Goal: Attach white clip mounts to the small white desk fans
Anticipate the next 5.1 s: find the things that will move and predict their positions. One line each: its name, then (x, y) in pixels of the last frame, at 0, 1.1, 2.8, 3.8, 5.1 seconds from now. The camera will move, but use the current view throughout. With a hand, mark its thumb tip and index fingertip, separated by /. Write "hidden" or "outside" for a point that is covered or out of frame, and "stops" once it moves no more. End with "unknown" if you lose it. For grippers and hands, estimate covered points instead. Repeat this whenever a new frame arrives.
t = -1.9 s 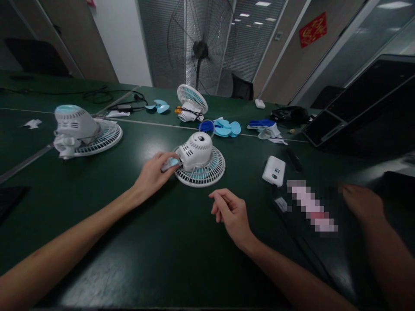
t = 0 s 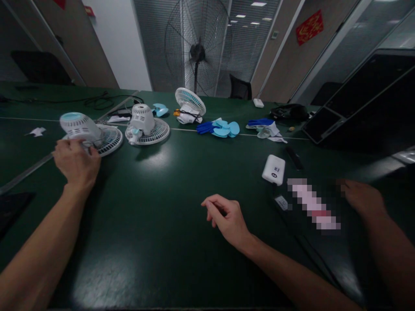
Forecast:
white desk fan with blue motor cap: (88, 135) (92, 137) (208, 165) stops
white plastic clip mount: (67, 154) (67, 154) (67, 154) (191, 220) (200, 190)
left hand: (96, 147)/(82, 139) (107, 147)/(96, 143) (149, 153)/(143, 155) (195, 226)/(190, 216) (200, 200)/(194, 187)
right hand: (206, 204)/(202, 207) (204, 205)/(200, 209) (201, 213)/(195, 210) (219, 191)/(218, 186) (213, 193)/(211, 188)

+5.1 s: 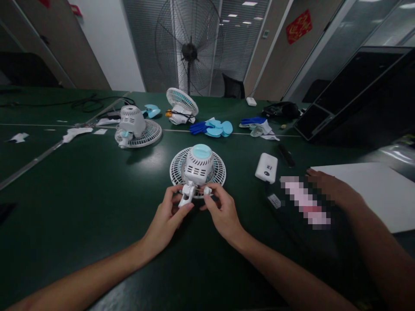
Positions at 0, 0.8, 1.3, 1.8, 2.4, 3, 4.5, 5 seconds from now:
right hand: (205, 195)/(203, 191) (202, 198)/(197, 183) (206, 196)/(200, 189) stops

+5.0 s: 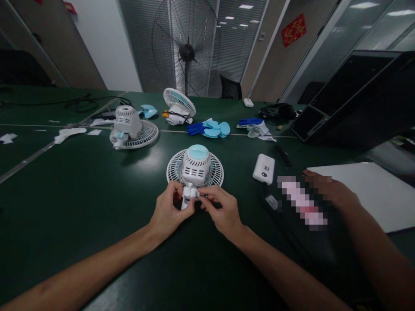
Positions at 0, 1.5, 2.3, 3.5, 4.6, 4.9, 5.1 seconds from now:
right hand: (202, 199)/(197, 194) (199, 195)/(199, 198) (198, 194)/(199, 203) (199, 194)/(199, 201) (201, 198)/(199, 196) (201, 199)/(199, 195) (204, 200)/(199, 191)

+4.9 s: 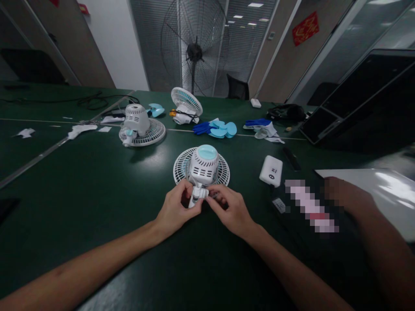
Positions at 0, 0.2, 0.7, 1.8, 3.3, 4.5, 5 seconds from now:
right hand: (208, 198)/(205, 194) (210, 199)/(206, 190) (208, 195)/(206, 202) (208, 199)/(206, 196) stops

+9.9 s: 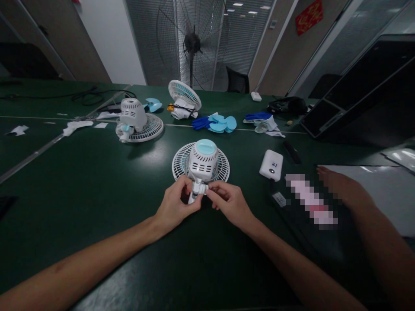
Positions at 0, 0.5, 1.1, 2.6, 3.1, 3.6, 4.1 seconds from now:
right hand: (207, 193)/(206, 192) (206, 194)/(207, 197) (209, 197)/(207, 189) (208, 194)/(206, 194) (206, 194)/(206, 195) (205, 193)/(207, 201) (206, 191)/(207, 200)

